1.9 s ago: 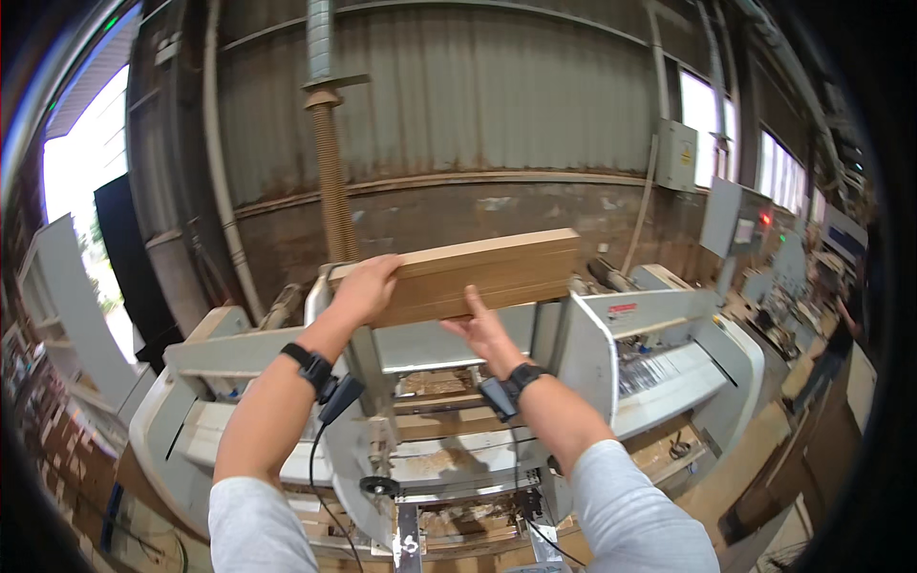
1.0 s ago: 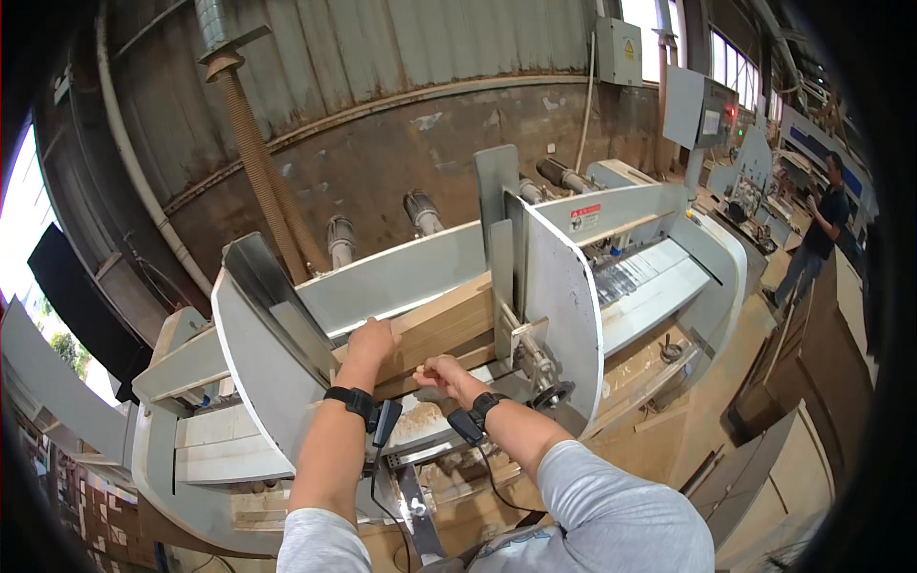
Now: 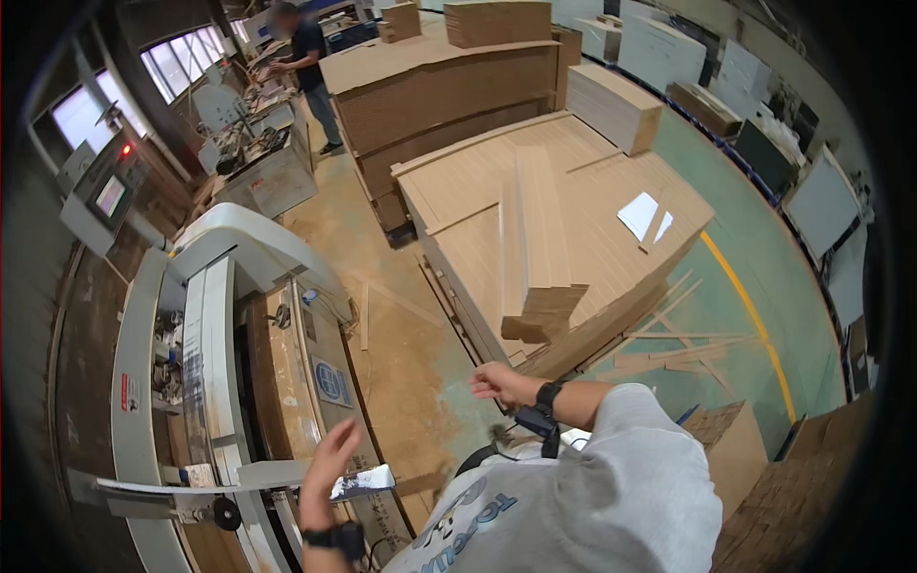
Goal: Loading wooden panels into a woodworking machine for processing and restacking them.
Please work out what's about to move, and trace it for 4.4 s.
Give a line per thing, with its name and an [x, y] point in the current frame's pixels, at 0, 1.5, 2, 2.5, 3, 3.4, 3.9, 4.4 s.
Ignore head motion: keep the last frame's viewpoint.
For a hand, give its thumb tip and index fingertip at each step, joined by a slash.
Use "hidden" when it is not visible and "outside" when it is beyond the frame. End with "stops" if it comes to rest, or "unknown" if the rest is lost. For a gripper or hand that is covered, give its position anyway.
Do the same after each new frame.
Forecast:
bundle of wooden panels: [512, 251] [491, 294] [434, 386] [281, 464] [115, 539] hidden [135, 565] outside
left hand: [358, 436]/[355, 421] [477, 363]/[479, 364] [395, 492]/[400, 484] outside/[265, 545] unknown
right hand: [470, 375]/[468, 379] [490, 379]/[487, 377] [445, 395]/[430, 396] [307, 437]/[297, 445] [118, 512]/[124, 517] [106, 550]/[114, 553] [149, 569]/outside outside

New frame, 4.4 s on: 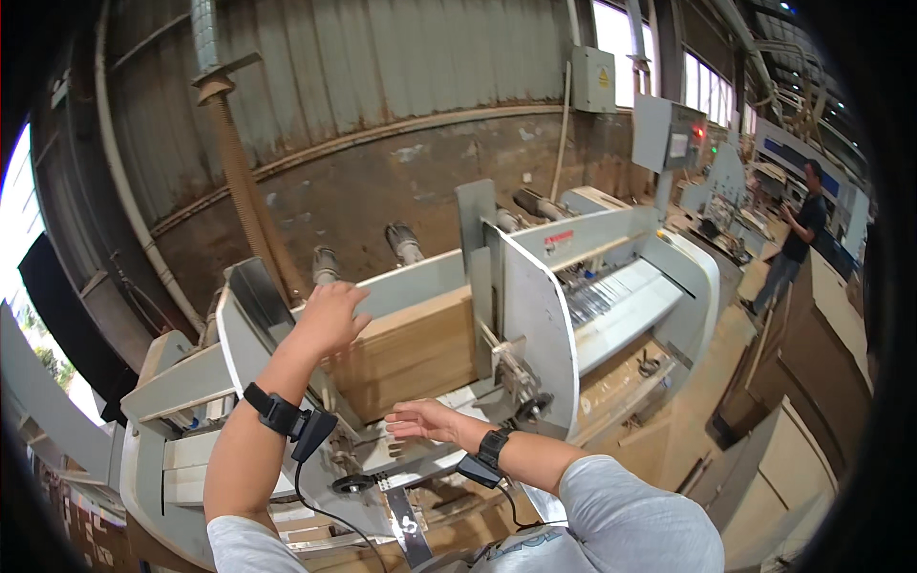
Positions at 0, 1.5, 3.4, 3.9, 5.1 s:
bundle of wooden panels: hidden [774, 537] [681, 545] [654, 485] [398, 233]
left hand: [365, 319]/[363, 296] [758, 555]/[739, 559] [654, 553]/[634, 555] [568, 549]/[566, 517] [364, 264]/[333, 222]
right hand: [401, 405]/[395, 412] outside [688, 549]/[673, 542] [682, 481]/[643, 477] [421, 239]/[397, 253]

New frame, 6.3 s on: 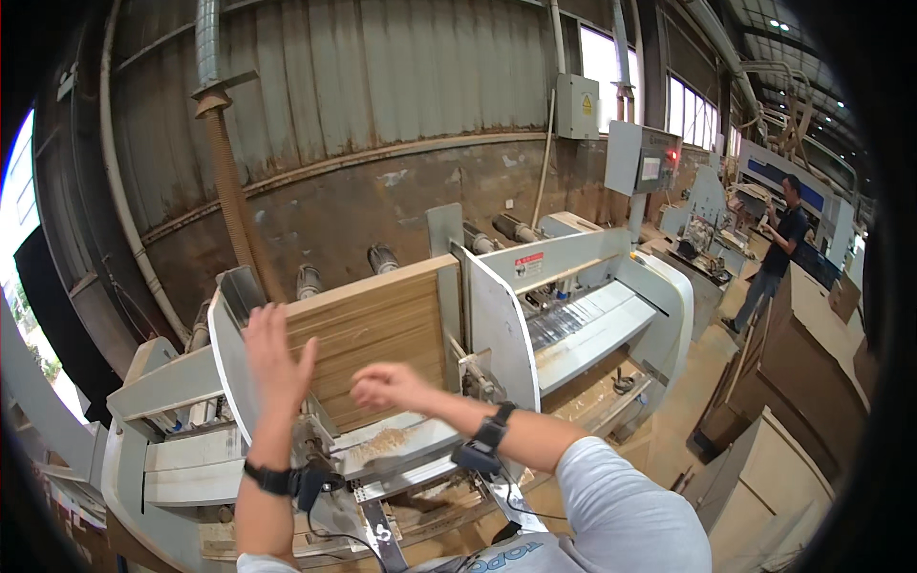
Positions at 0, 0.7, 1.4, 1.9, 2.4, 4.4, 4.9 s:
left hand: [301, 347]/[270, 311] [214, 385]/[199, 373] [196, 386]/[182, 375] stops
right hand: [357, 385]/[354, 387] [486, 306]/[496, 291] [474, 308]/[481, 292] stops

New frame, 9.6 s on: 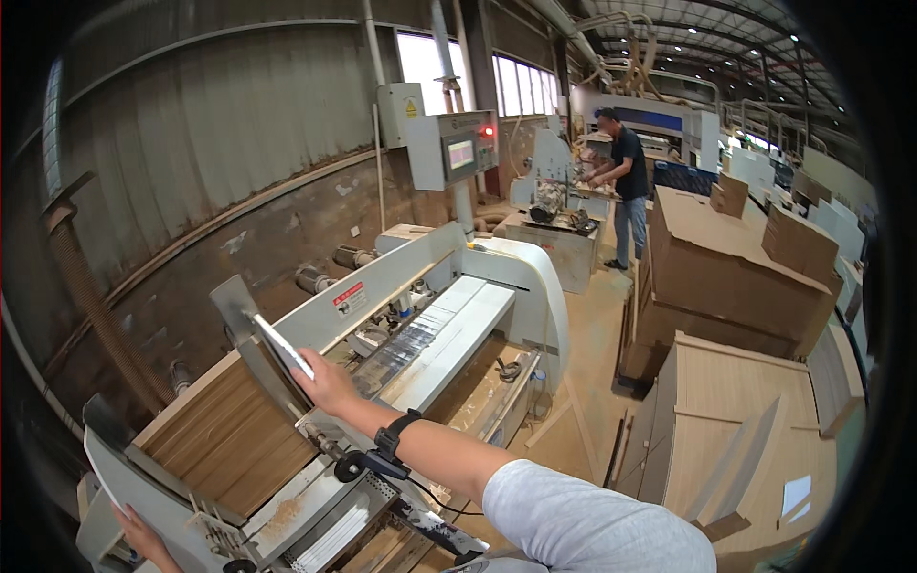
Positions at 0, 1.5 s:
right hand: [295, 369]/[300, 351] [315, 354]/[320, 338]

